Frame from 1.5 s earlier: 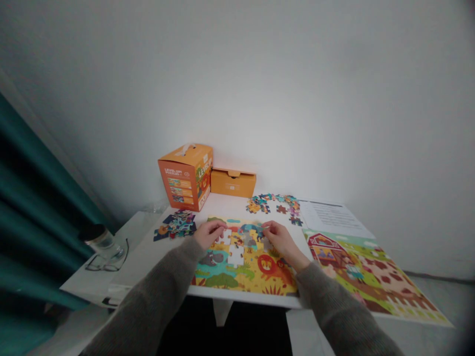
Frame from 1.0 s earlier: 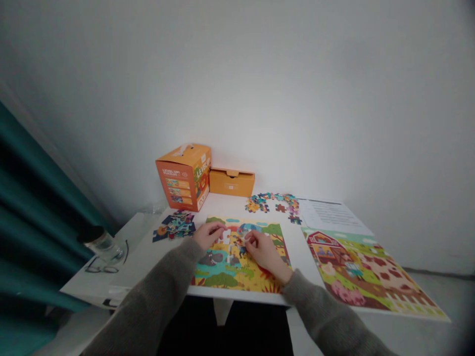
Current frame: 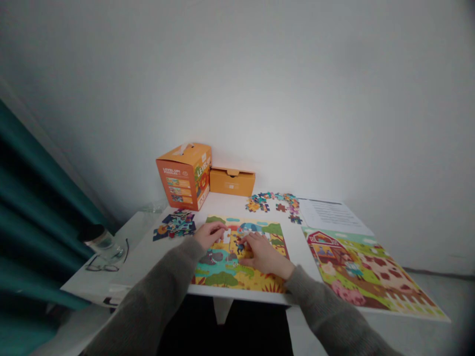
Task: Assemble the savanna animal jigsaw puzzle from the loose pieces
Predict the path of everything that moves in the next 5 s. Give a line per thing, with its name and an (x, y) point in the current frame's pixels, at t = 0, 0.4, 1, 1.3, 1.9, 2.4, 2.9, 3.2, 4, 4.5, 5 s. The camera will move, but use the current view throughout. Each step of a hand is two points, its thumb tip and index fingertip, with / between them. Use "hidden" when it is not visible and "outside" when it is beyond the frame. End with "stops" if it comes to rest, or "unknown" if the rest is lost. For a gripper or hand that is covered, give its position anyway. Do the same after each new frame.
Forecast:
left hand: (227, 231)/(227, 231) (232, 246)/(233, 244) (230, 248)/(234, 246) (232, 272)/(240, 259) (234, 280)/(243, 262) (233, 276)/(238, 263) (233, 236)/(236, 238) (232, 232)/(235, 235) (237, 214)/(237, 217) stops
right hand: (241, 263)/(242, 246) (239, 264)/(240, 245) (246, 258)/(242, 248) (248, 266)/(242, 255) (248, 267)/(241, 254) (250, 271)/(241, 255) (266, 233)/(259, 228) (264, 228)/(260, 222) (283, 214)/(285, 208) (287, 203)/(290, 198) (279, 200)/(285, 192)

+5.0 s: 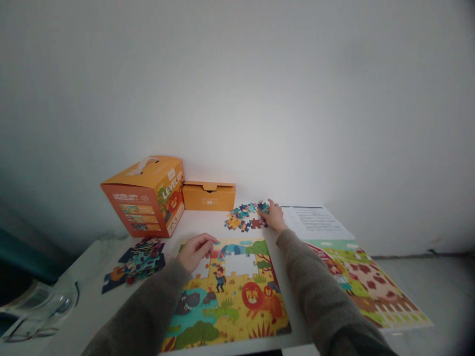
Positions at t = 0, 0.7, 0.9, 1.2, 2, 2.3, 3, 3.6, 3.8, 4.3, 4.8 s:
yellow-orange patterned puzzle piece: hidden (214, 235) (212, 241) (206, 231) (206, 233) (207, 230) (204, 230) (227, 230) (233, 243) (235, 259) (209, 263)
light blue elephant puzzle piece: hidden hidden hidden hidden hidden hidden (235, 216) (199, 231) (197, 231) (199, 234) (192, 230)
teal puzzle piece: hidden hidden hidden hidden hidden hidden hidden (197, 247) (194, 249) (195, 248) (188, 243)
left hand: (216, 243)/(217, 245) (215, 241)/(215, 230) (216, 241)/(215, 239) (209, 234)/(205, 232) (205, 231)/(203, 230) (202, 229)/(204, 228) (202, 228)/(202, 231) (205, 232)/(199, 229) (202, 232)/(197, 229) (202, 235)/(199, 231) (192, 233)/(190, 228)
right hand: (263, 213)/(268, 202) (224, 230)/(225, 227) (220, 231)/(222, 237) (240, 213)/(241, 215) (245, 218)/(244, 218) (214, 237)/(213, 227) (241, 213)/(238, 210) (234, 224)/(236, 230) (241, 238)/(242, 244) (246, 256)/(243, 260) (219, 260)/(214, 262)

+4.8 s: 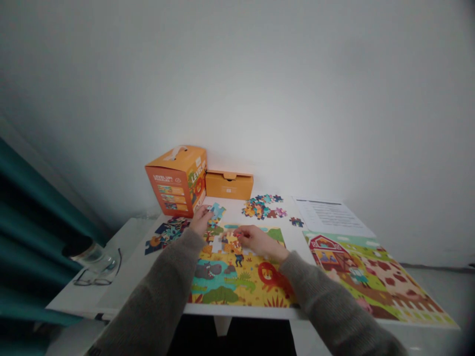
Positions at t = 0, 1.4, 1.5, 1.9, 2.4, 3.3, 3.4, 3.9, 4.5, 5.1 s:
yellow-orange patterned puzzle piece: (231, 238) (221, 247) stops
light blue elephant puzzle piece: (216, 211) (221, 214) (222, 212) (228, 210) (225, 211) (225, 211) (225, 211) (226, 208) (232, 209) (248, 238)
teal puzzle piece: (212, 222) (223, 223) (224, 220) (227, 214) stops
left hand: (215, 214)/(213, 210) (223, 218)/(217, 213) (219, 213)/(213, 210) (214, 211)/(212, 210) (209, 244)/(217, 246) (211, 262)/(219, 255) (211, 261)/(218, 256) (209, 258)/(216, 255) (207, 256)/(214, 255) (207, 248)/(212, 249)
right hand: (238, 238)/(234, 240) (226, 217)/(225, 213) (228, 212)/(227, 210) (236, 208)/(236, 203) (226, 247)/(220, 245) (228, 236)/(224, 236) (228, 223)/(225, 220) (227, 214)/(227, 201) (237, 206)/(238, 206) (252, 230)/(247, 226)

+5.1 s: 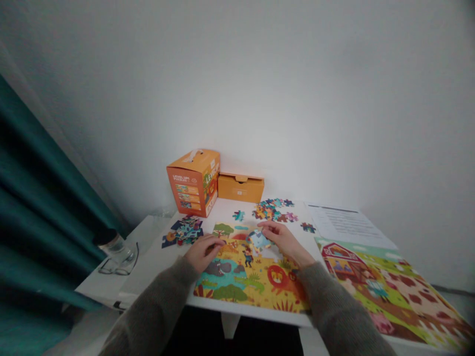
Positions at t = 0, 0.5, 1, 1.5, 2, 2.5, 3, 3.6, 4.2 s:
left hand: (218, 246)/(223, 247) (258, 242)/(251, 243) (247, 225)/(244, 230) (248, 232)/(245, 235) (249, 246)/(250, 247) (249, 243)/(249, 248) (250, 239)/(248, 244) (250, 238)/(249, 243) (253, 240)/(249, 242)
right hand: (261, 232)/(257, 228) (257, 239)/(254, 230) (264, 234)/(259, 228) (264, 246)/(258, 240) (263, 248)/(259, 241) (261, 259)/(257, 238) (265, 237)/(267, 235) (263, 240)/(264, 242) (263, 236)/(264, 238)

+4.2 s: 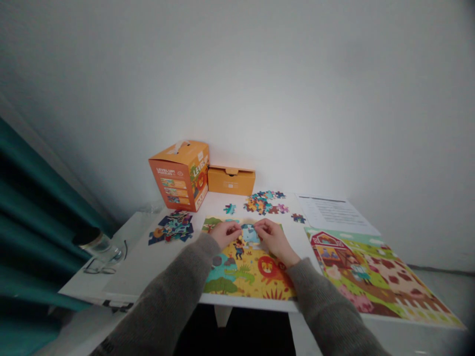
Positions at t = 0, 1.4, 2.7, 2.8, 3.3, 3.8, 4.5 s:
light blue elephant puzzle piece: (249, 232) (245, 224) (263, 238) stops
left hand: (244, 232)/(241, 235) (241, 222)/(236, 228) (254, 241)/(258, 245) (261, 254)/(266, 251) (264, 264)/(271, 254) (233, 231)/(236, 233) (226, 223)/(228, 226)
right hand: (254, 228)/(255, 230) (255, 233)/(250, 222) (282, 239)/(276, 239) (280, 244)/(274, 243) (278, 247)/(271, 241) (277, 249)/(270, 236) (273, 237)/(266, 229)

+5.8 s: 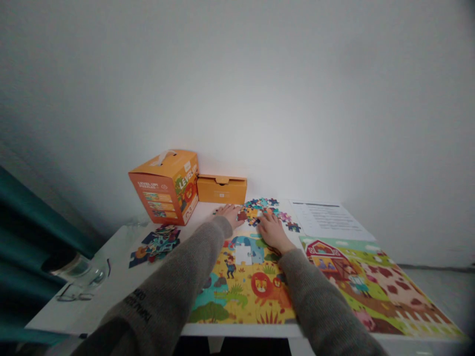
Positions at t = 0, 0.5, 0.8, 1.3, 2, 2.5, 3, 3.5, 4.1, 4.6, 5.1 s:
orange puzzle piece: (242, 215) (235, 208) (236, 207) (242, 218) (224, 202) (229, 205) (224, 216) stops
left hand: (242, 221)/(241, 212) (237, 215)/(234, 211) (234, 203)/(235, 210) (243, 211)/(243, 220) (224, 204)/(224, 204) (228, 209)/(226, 202) (222, 217)/(221, 212) (250, 221)/(244, 224) (223, 215)/(217, 218) (243, 222)/(245, 221) (256, 224)/(253, 216)
right hand: (261, 225)/(258, 219) (259, 226)/(256, 219) (259, 226)/(255, 219) (254, 223)/(247, 225) (255, 228)/(252, 224) (260, 225)/(260, 216) (259, 224)/(260, 214) (254, 218)/(256, 217) (268, 223)/(265, 221) (269, 223)/(266, 219) (267, 224)/(259, 223)

